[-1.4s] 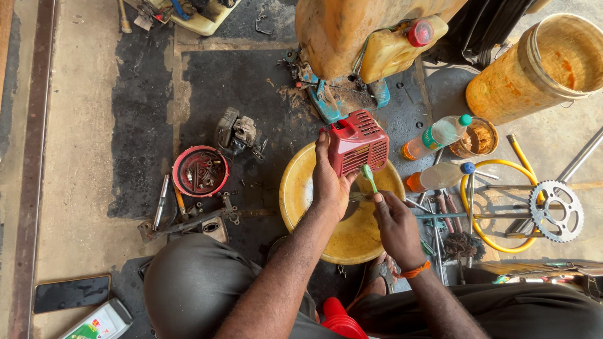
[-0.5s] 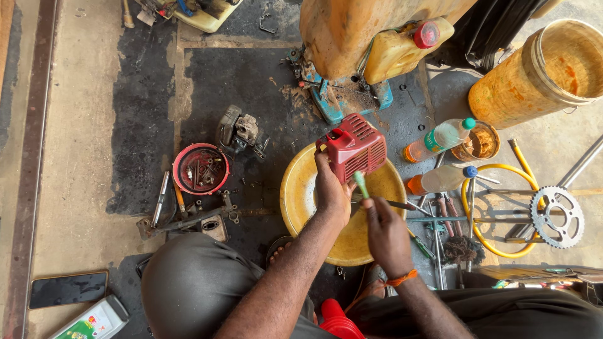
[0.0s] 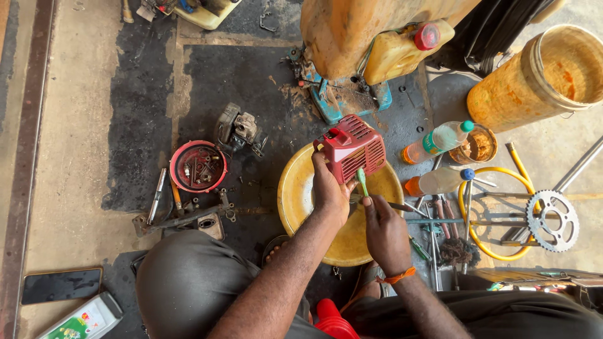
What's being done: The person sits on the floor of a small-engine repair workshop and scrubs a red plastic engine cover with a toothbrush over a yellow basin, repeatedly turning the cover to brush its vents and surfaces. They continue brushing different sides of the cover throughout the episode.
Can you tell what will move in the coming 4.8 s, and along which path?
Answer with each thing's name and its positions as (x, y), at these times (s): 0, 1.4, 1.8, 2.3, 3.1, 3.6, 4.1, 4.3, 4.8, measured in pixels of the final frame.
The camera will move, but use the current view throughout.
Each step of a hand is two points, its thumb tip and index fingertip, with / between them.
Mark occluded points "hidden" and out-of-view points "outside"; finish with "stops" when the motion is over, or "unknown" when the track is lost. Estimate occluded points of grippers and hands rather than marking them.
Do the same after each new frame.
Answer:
green toothbrush: (364, 186) (373, 178) (377, 179) (368, 184) (370, 182) (372, 181) (378, 178) (360, 188) (359, 188)
left hand: (318, 150)/(338, 144) (332, 148)/(342, 145) (331, 148)/(343, 142) (334, 152)/(344, 149) (331, 148)/(344, 149) (334, 150)/(346, 146) (329, 149)/(340, 145) (331, 153)/(341, 151) (335, 152)/(347, 158)
right hand: (369, 199)/(368, 200) (377, 192)/(376, 192) (381, 193)/(377, 194) (373, 197)/(376, 194) (368, 201)/(370, 201) (373, 196)/(372, 196) (377, 194)/(380, 191) (373, 197)/(375, 192) (371, 197)/(372, 200)

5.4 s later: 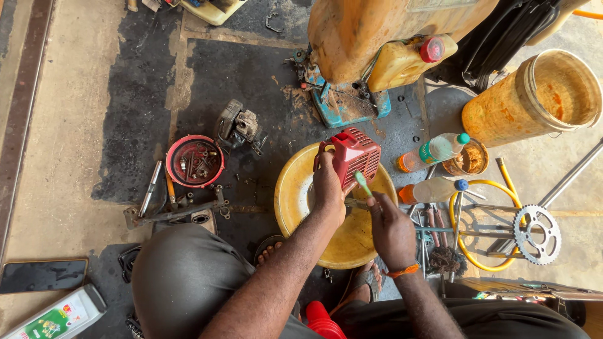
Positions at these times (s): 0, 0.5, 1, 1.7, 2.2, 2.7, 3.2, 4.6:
green toothbrush: (366, 187) (370, 185) (362, 192) (347, 208) (372, 190) (368, 193) (370, 188) (362, 187)
left hand: (327, 151)/(338, 150) (332, 148)/(342, 146) (336, 150)/(349, 159) (320, 148)/(330, 145) (325, 144)/(332, 145) (323, 148)/(334, 146) (325, 153)/(332, 150) (324, 151)/(331, 150)
right hand: (369, 200)/(372, 193) (374, 198)/(378, 193) (365, 203)/(367, 206) (354, 215)/(361, 213) (381, 201)/(368, 203) (375, 209)/(375, 211) (373, 202)/(375, 201) (368, 199)/(370, 199)

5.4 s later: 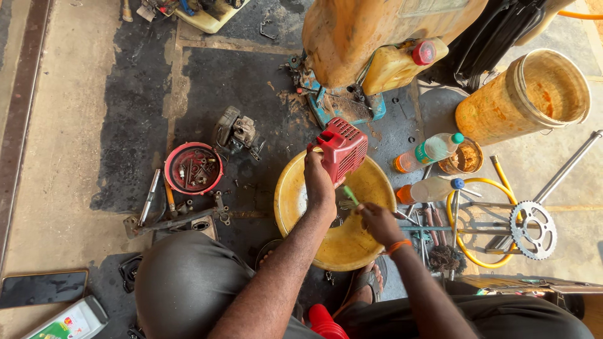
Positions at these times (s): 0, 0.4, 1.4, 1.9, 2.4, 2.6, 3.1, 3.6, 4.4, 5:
red plastic engine cover: (342, 148) (355, 157) (356, 168) (356, 169) (355, 150) (356, 152) (356, 160) (354, 164) (355, 172) (357, 178)
green toothbrush: (352, 197) (384, 187) (379, 179) (374, 179) (387, 180) (381, 179) (376, 180) (377, 179) (370, 187) (375, 181)
left hand: (318, 151)/(325, 146) (335, 159)/(342, 152) (335, 161)/(340, 160) (333, 164)/(339, 167) (332, 152)/(337, 149) (336, 155)/(337, 155) (335, 161)/(334, 160) (334, 160)/(340, 166) stops
right hand: (359, 205)/(354, 212) (392, 200)/(380, 207) (374, 196)/(376, 196) (368, 199)/(370, 197) (388, 195)/(386, 197) (385, 194)/(382, 197) (372, 198)/(374, 195) (375, 197)/(378, 194) (373, 202)/(376, 198) (372, 202)/(375, 203)

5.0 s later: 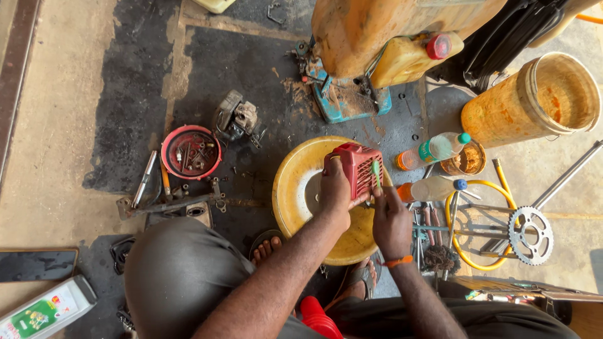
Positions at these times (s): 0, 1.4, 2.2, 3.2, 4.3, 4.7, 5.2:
red plastic engine cover: (358, 172) (341, 155) (352, 146) (350, 149) (358, 187) (359, 201) (356, 202)
green toothbrush: (377, 177) (362, 199) (369, 203) (350, 204) (386, 193) (377, 199) (379, 202)
left hand: (333, 155)/(344, 158) (311, 143)/(326, 148) (316, 134)/(343, 134) (330, 146)/(338, 143) (341, 162)/(349, 167) (341, 169)/(351, 179) (342, 172)/(352, 183)
right hand: (372, 198)/(375, 199) (363, 208)/(365, 206) (382, 219)/(373, 228) (362, 219)/(365, 218) (401, 206)/(405, 210) (394, 212)/(396, 211) (391, 212)/(395, 211)

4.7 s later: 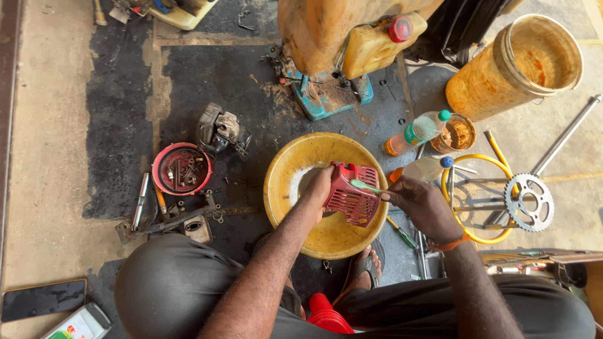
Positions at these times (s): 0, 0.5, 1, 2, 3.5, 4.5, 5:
red plastic engine cover: (353, 192) (351, 194) (355, 185) (338, 158) (344, 163) (341, 163) (338, 165)
green toothbrush: (368, 188) (370, 190) (376, 182) (356, 182) (370, 167) (362, 175) (356, 176)
left hand: (331, 164)/(342, 172) (332, 166)/(345, 176) (332, 161)/(340, 168) (323, 161)/(327, 163) (327, 163)/(332, 160) (323, 163)/(326, 158) (321, 165)/(324, 164)
right hand: (387, 198)/(389, 197) (383, 198)/(388, 197) (391, 197)/(392, 201) (364, 199)/(372, 210) (367, 190)/(375, 196) (363, 193)/(366, 206) (360, 191)/(363, 203)

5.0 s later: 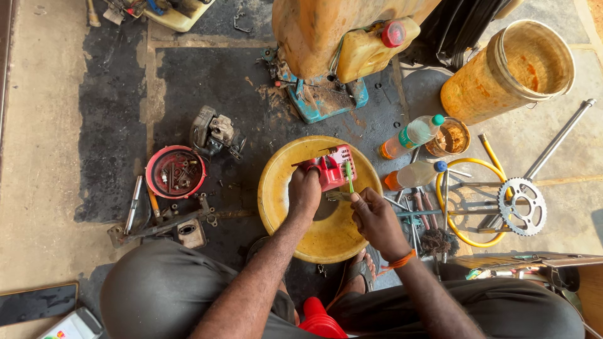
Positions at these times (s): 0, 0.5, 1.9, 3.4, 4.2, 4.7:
red plastic engine cover: (333, 169) (331, 165) (346, 168) (334, 189) (312, 171) (322, 179)
green toothbrush: (351, 180) (351, 179) (380, 186) (365, 147) (349, 182) (333, 213)
left hand: (316, 169)/(319, 168) (318, 167)/(317, 162) (323, 168)/(333, 164) (320, 168)/(329, 170) (313, 153)/(312, 153) (328, 167)/(322, 162)
right hand: (354, 195)/(357, 207) (357, 194)/(360, 207) (393, 173)/(365, 186) (360, 155)/(348, 169) (356, 190)/(351, 194) (352, 212)/(359, 206)

